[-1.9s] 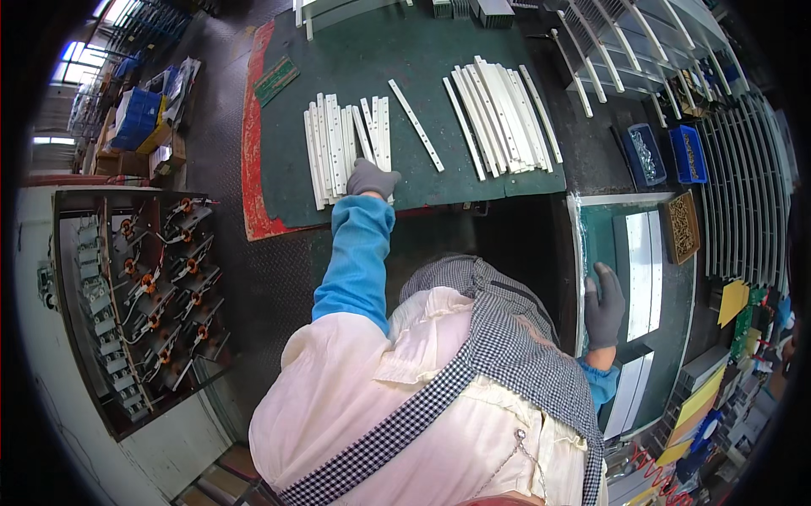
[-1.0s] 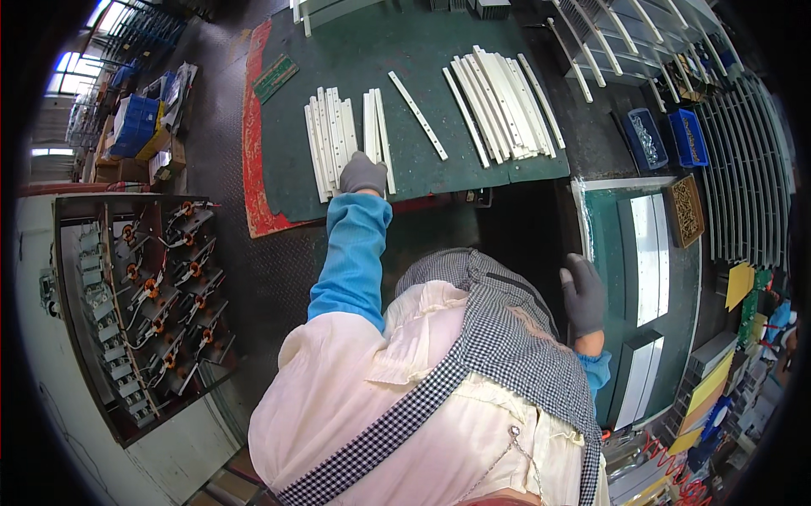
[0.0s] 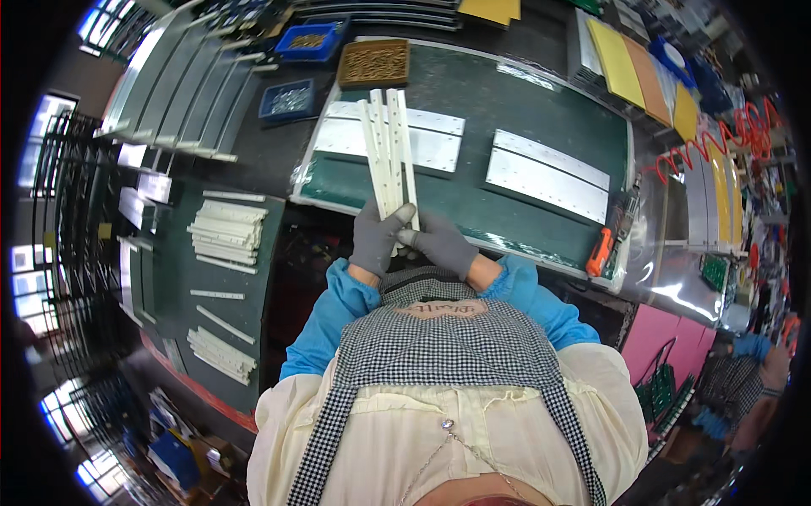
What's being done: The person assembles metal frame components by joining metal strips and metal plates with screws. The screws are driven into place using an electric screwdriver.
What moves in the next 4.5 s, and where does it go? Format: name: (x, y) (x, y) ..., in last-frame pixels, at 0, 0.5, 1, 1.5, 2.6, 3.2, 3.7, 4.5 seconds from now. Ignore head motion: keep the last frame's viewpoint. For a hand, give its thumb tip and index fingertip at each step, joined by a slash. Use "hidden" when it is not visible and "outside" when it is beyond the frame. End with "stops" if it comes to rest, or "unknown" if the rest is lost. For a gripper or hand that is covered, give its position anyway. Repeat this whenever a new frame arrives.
white metal strip with holes: (374, 164) (387, 155) (342, 147) (336, 108) (327, 135) stops
white metal strip with holes: (384, 162) (406, 159) (380, 145) (380, 145) (379, 142) (508, 134) (597, 201) (593, 199)
white metal strip with holes: (395, 162) (441, 151) (433, 141) (433, 141) (433, 141) (433, 141) (431, 145) (444, 155)
white metal strip with holes: (407, 162) (449, 148) (461, 147) (495, 154) (498, 164) stops
left hand: (405, 208)/(402, 196) (407, 184)/(408, 184) (350, 161)/(359, 166) (332, 132)/(340, 125) (372, 173)/(353, 159) (476, 175)/(470, 154) (422, 183)/(394, 169) (387, 184)/(391, 185)
right hand: (399, 235)/(396, 217) (432, 204)/(425, 198) (449, 188)/(440, 186) (478, 203)/(472, 198) (495, 201)/(473, 207) (549, 204)/(530, 201) (596, 193)/(596, 191) (637, 222)/(642, 209)

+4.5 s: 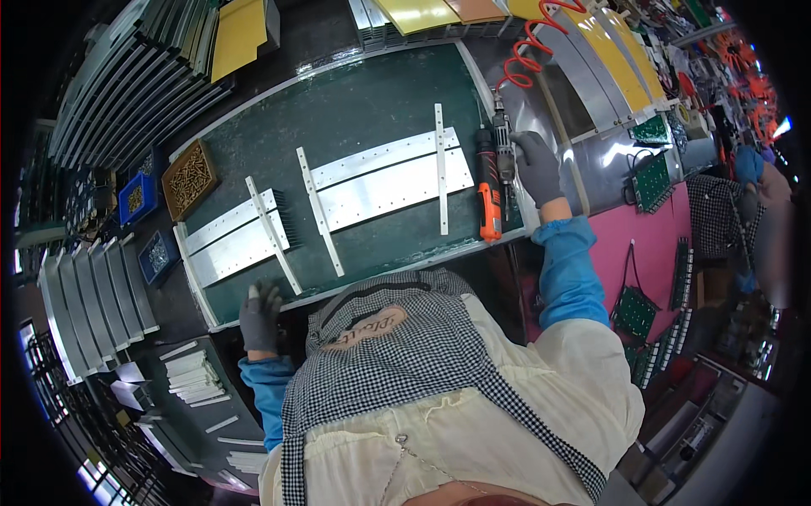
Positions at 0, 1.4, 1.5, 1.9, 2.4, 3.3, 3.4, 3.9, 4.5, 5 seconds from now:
orange and black electric screwdriver: (489, 200) (489, 200) (489, 200) (495, 210) (544, 181) (611, 325) (587, 337) (547, 294) (584, 244) (593, 182)
handful of brass screws: hidden hidden hidden (195, 175) (186, 183) (186, 177) (232, 173) (376, 237) (399, 242) (415, 237)
left hand: (256, 287)/(265, 278) (211, 187)/(189, 167) (213, 184)/(193, 162) (199, 176)/(192, 169) (178, 180)/(178, 175) (179, 169)/(181, 160) (221, 162)/(230, 151) (371, 204)/(388, 204) (391, 210)/(407, 208) (416, 204)/(429, 209)
right hand: (514, 149)/(512, 132) (503, 192)/(491, 178) (499, 193)/(485, 177) (508, 194)/(496, 180) (513, 171)/(544, 134) (657, 375)/(680, 213) (647, 362)/(669, 203) (549, 251)/(551, 189) (584, 214)/(576, 158) (587, 159)/(570, 132)

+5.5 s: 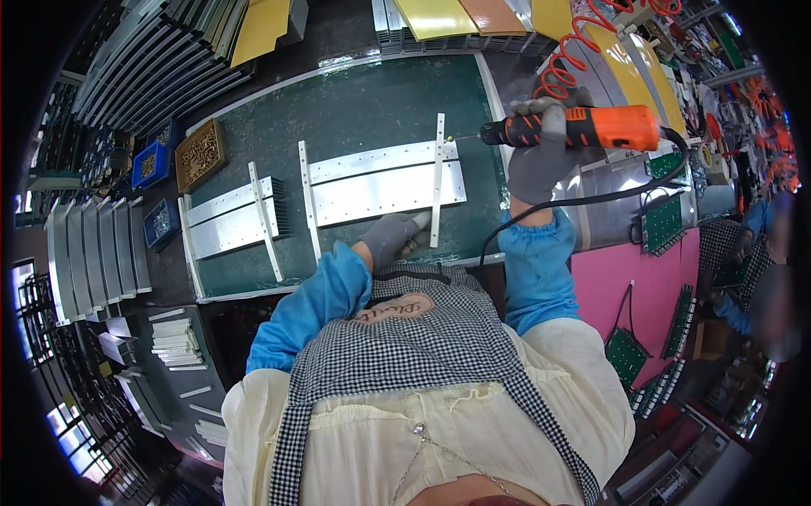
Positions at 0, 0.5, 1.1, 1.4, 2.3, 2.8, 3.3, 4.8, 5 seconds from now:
white metal strip with holes: (437, 180) (447, 188) (451, 189) stops
orange and black electric screwdriver: (573, 128) (565, 119) (553, 111) (547, 106) (515, 82) (500, 68) (496, 57) (492, 62) (487, 64)
left hand: (426, 216)/(425, 234) (462, 233)/(453, 246) (467, 231)/(456, 246) (468, 231)/(455, 245) (470, 230)/(457, 246) (443, 216)/(449, 226) (413, 157)/(416, 143) (455, 163)/(441, 127) (455, 163)/(443, 126)
right hand: (551, 109)/(575, 91) (535, 102)/(566, 81) (519, 96)/(553, 72) (505, 95)/(542, 68) (467, 87)/(493, 54) (461, 92)/(455, 71) (461, 73)/(470, 45) (488, 68)/(485, 44) (487, 74)/(485, 26)

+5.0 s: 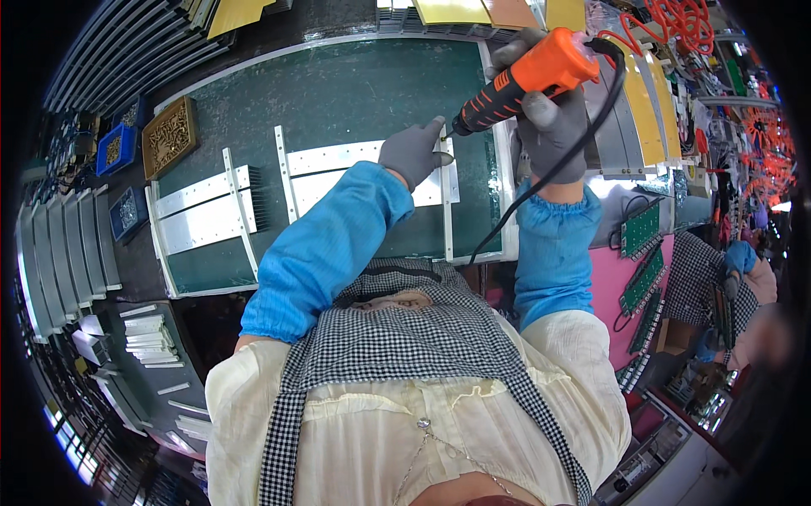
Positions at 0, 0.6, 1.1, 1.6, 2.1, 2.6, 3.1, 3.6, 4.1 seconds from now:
orange and black electric screwdriver: (526, 81) (531, 81) (531, 78) (536, 85) (581, 141) (576, 156) (576, 159) (577, 153) (555, 133)
left hand: (449, 160)/(439, 118) (448, 159)/(438, 120) (449, 160)/(439, 119) (445, 157)/(436, 119) (423, 170)/(431, 160) (423, 184)/(423, 172) (430, 188)/(425, 174) (452, 228)/(443, 238) (451, 228)/(446, 240)
right hand: (529, 96)/(528, 36) (489, 74)/(507, 56) (545, 85)/(518, 39) (499, 84)/(523, 49) (592, 128)/(594, 95) (573, 143)/(584, 107) (587, 136)/(589, 120) (560, 132)/(585, 112) (499, 125)/(540, 91)

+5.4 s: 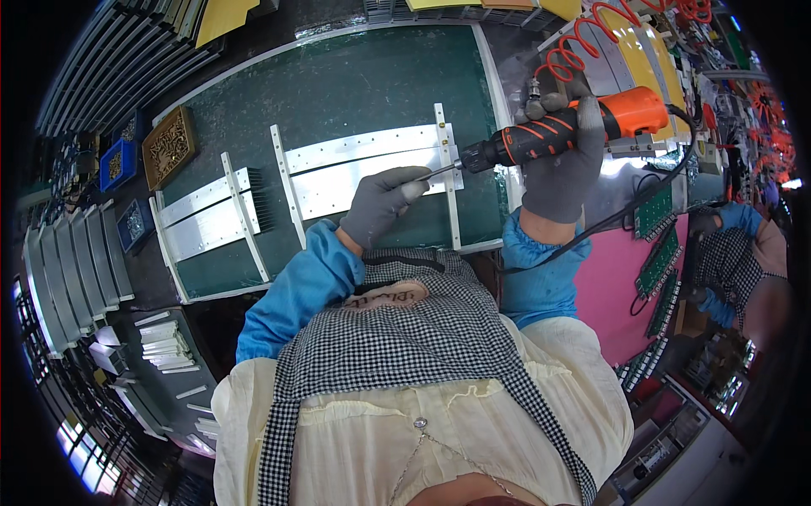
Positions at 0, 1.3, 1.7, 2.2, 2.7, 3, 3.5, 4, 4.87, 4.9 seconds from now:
orange and black electric screwdriver: (568, 130) (577, 134) (620, 165) (583, 146) (574, 137) (547, 137) (544, 112) (586, 150) (583, 180) (583, 182)
left hand: (419, 181)/(424, 173) (426, 197)/(425, 175) (423, 193)/(421, 192) (467, 212)/(457, 226) (467, 211)/(457, 225) (465, 213)/(457, 225) (450, 210)/(451, 219) (418, 192)/(436, 185) (448, 220)/(449, 218) (453, 219)/(452, 219)
right hand: (587, 107)/(576, 86) (586, 127)/(568, 87) (610, 160)/(621, 116) (547, 135)/(588, 94) (527, 126)/(570, 83) (476, 134)/(515, 75) (482, 115)/(518, 70) (587, 144)/(595, 89) (556, 166)/(587, 130) (552, 167)/(587, 132)

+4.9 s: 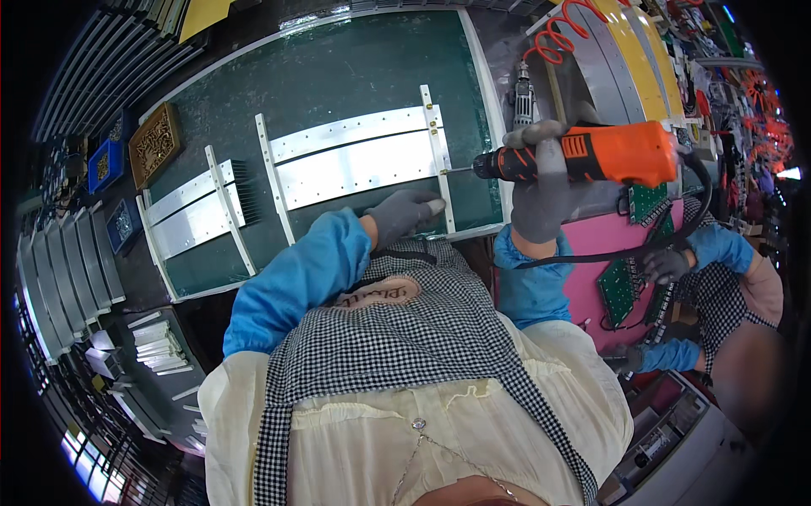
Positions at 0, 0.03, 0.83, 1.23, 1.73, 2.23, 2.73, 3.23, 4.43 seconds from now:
white metal strip with holes: (275, 180) (275, 180) (275, 180) (275, 180) (275, 180) (290, 179) (289, 187) (290, 184) (265, 196)
orange and black electric screwdriver: (577, 157) (577, 159) (591, 166) (559, 166) (479, 133) (305, 60) (277, 55) (252, 66) (258, 100)
handful of brass screws: hidden hidden (384, 203) (380, 201) (327, 220) hidden hidden hidden (272, 245)
left hand: (438, 206)/(439, 205) (443, 205)/(443, 206) (384, 179)/(407, 177) (371, 176)/(396, 179) (309, 192)/(339, 194) (303, 211)/(312, 216) (297, 220)/(310, 229) (298, 218)/(312, 226) (253, 233)/(266, 214)
right hand: (548, 142)/(578, 106) (543, 143)/(578, 108) (583, 164)/(575, 100) (545, 160)/(561, 102) (466, 115)/(476, 73) (256, 65)/outside (234, 71)/(272, 3) (214, 104)/(234, 36) (235, 98)/(246, 50)

